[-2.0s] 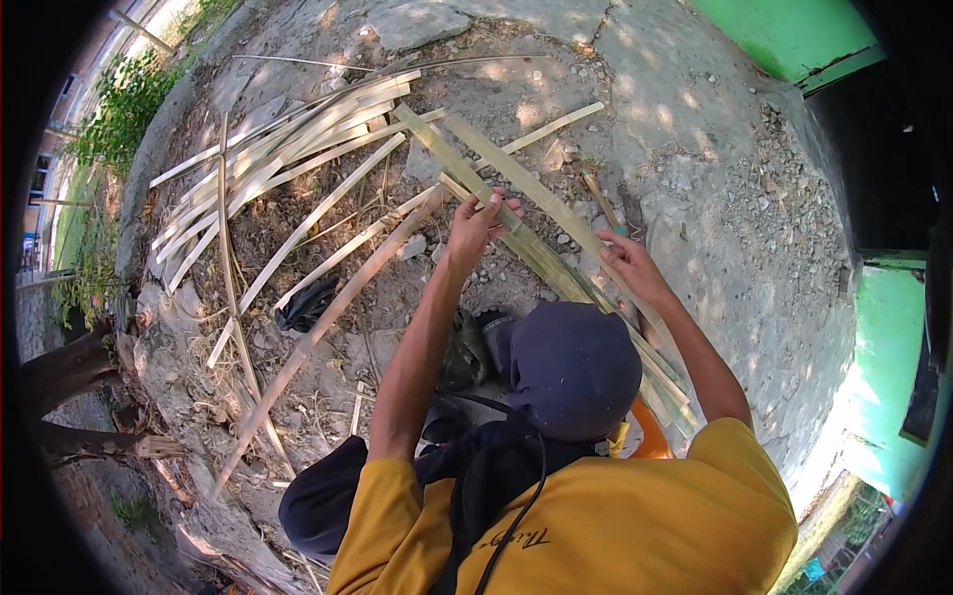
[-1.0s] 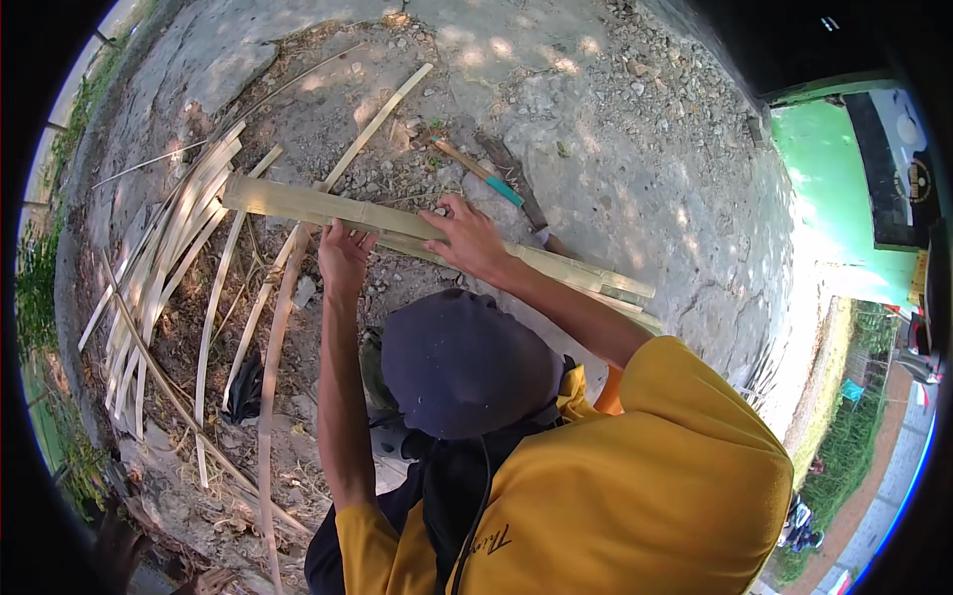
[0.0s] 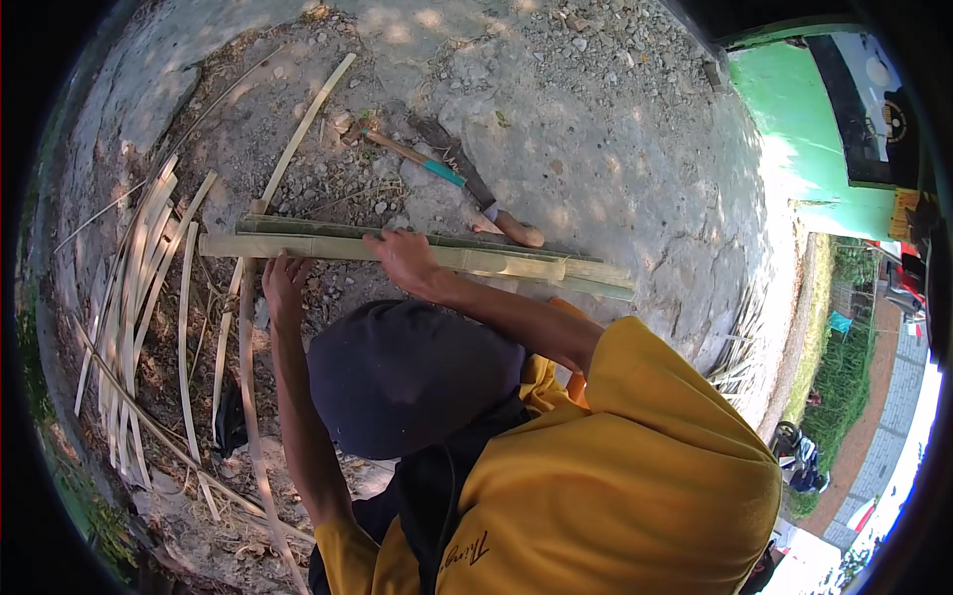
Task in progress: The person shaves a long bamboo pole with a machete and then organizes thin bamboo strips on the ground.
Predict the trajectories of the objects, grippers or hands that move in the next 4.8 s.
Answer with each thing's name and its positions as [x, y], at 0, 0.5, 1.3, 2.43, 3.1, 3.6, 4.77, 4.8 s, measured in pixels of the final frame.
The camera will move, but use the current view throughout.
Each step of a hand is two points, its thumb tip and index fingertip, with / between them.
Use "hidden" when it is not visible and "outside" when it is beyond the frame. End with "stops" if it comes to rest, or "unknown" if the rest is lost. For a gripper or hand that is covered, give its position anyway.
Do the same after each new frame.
left hand: [281, 248]/[289, 243] [292, 239]/[295, 239] [307, 239]/[304, 235] [321, 234]/[310, 236] [325, 236]/[314, 235] [328, 234]/[317, 233] [318, 253]/[318, 251] [316, 256]/[317, 255]
right hand: [388, 254]/[370, 235] [396, 255]/[379, 233] [414, 254]/[404, 230] [417, 256]/[407, 230] stops

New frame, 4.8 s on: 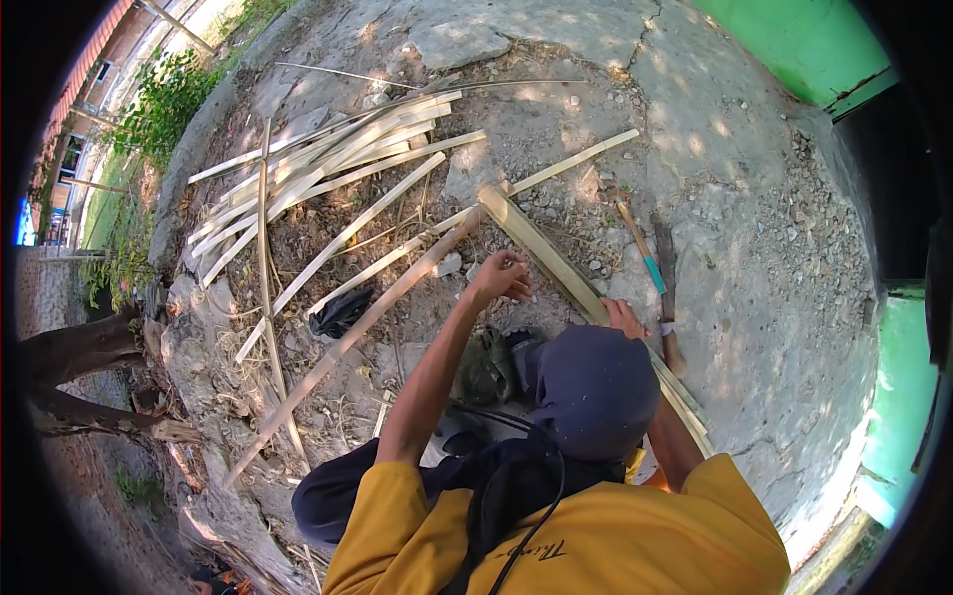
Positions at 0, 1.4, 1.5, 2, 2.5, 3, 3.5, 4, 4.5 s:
bundle of bamboo slats: [593, 302] [588, 298] [591, 296] [592, 297] [590, 298] [592, 299] [592, 299] [597, 291] [638, 261]
left hand: [526, 261]/[524, 260] [494, 270]/[496, 274] [496, 270]/[499, 274] [502, 270]/[504, 275] [500, 268]/[506, 274] [499, 270]/[503, 275] [494, 270]/[498, 275] [493, 270]/[498, 275] [482, 267]/[486, 271]
right hand: [596, 322]/[604, 297] [594, 324]/[607, 286] [595, 324]/[608, 286] [594, 326]/[608, 285] [593, 325]/[608, 287] [589, 319]/[607, 286] [587, 315]/[603, 287] [598, 305]/[606, 285] [633, 283]/[644, 259]

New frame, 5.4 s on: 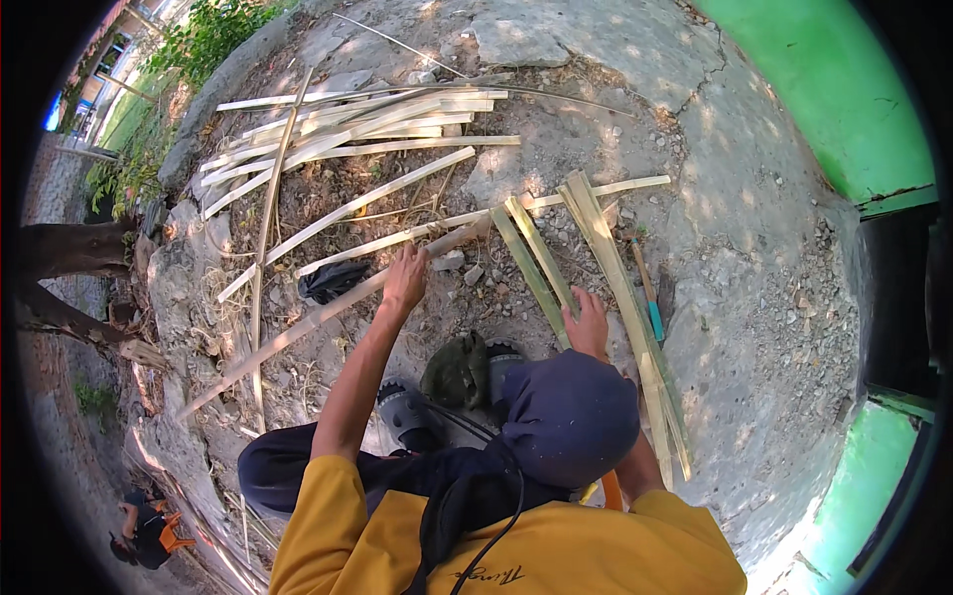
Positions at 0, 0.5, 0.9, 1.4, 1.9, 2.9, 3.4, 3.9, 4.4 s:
left hand: [420, 266]/[424, 250] [414, 261]/[420, 243] [408, 265]/[417, 246] [462, 232]/[460, 214] [505, 230]/[499, 209] [514, 206]/[509, 199] [511, 203]/[512, 197] stops
right hand: [567, 303]/[576, 285] [561, 290]/[568, 269] [558, 294]/[565, 271] [558, 293]/[567, 268] [579, 313]/[591, 286] [571, 321]/[582, 291] [570, 321]/[578, 290] [579, 335]/[587, 304] [581, 329]/[589, 303]

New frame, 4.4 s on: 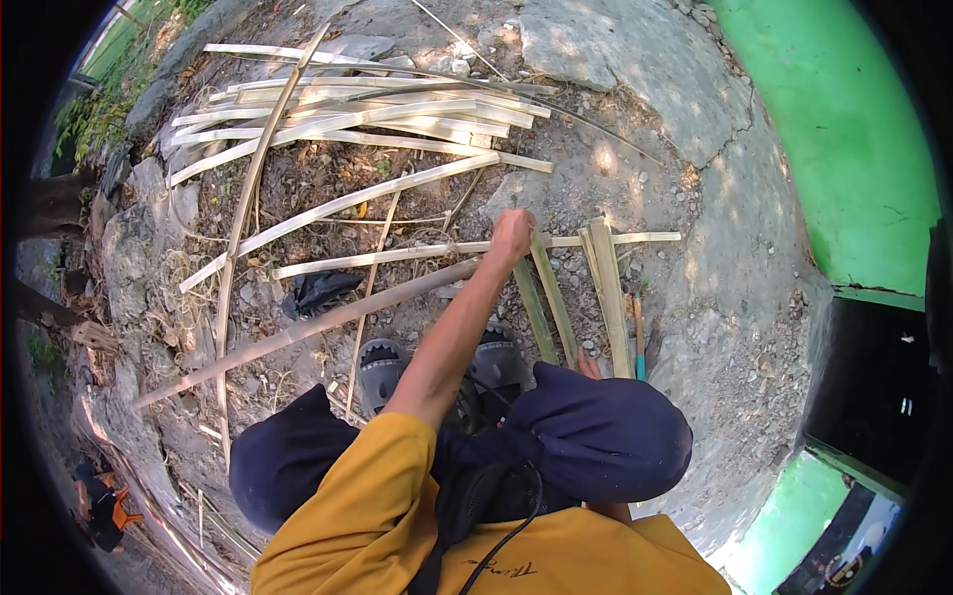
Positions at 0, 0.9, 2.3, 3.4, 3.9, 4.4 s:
hammer with teal grip: [639, 336] [638, 332] [512, 280] [426, 309] stops
small black plastic bag: [319, 293] [319, 293] [327, 291] [371, 258] stops
left hand: [526, 224]/[530, 217] [506, 264]/[516, 245] [309, 298]/[288, 290] [360, 265]/[351, 245] [362, 263]/[359, 248] [352, 262]/[348, 256]
right hand: [568, 364]/[579, 341] [640, 337]/[644, 332] [507, 282]/[508, 268] [396, 256]/[377, 244] [383, 233]/[388, 228] [383, 244]/[388, 236]

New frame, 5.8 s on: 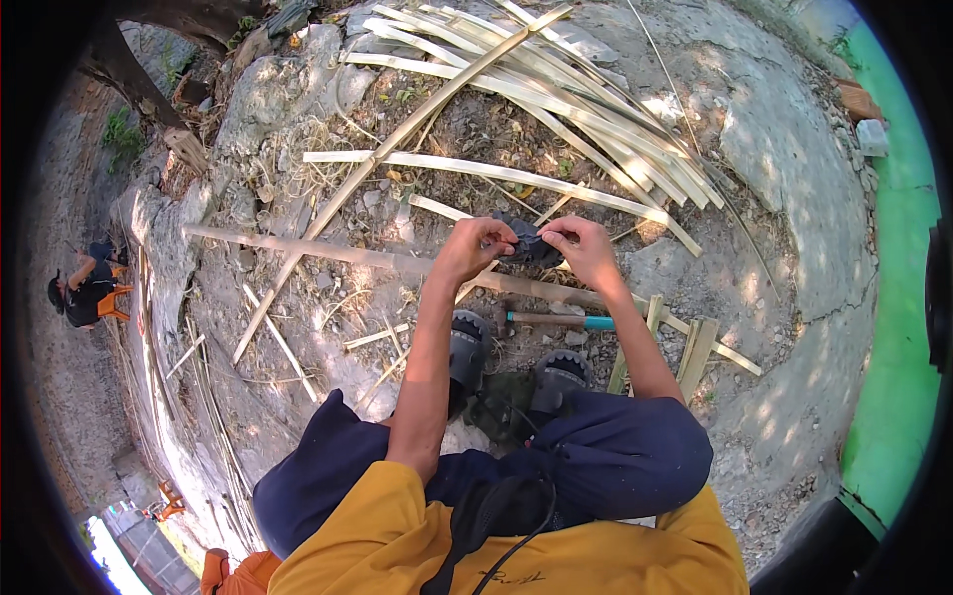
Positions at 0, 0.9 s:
left hand: [513, 251]/[513, 235] [500, 231]/[503, 220]
right hand: [547, 231]/[545, 227] [529, 251]/[538, 238]

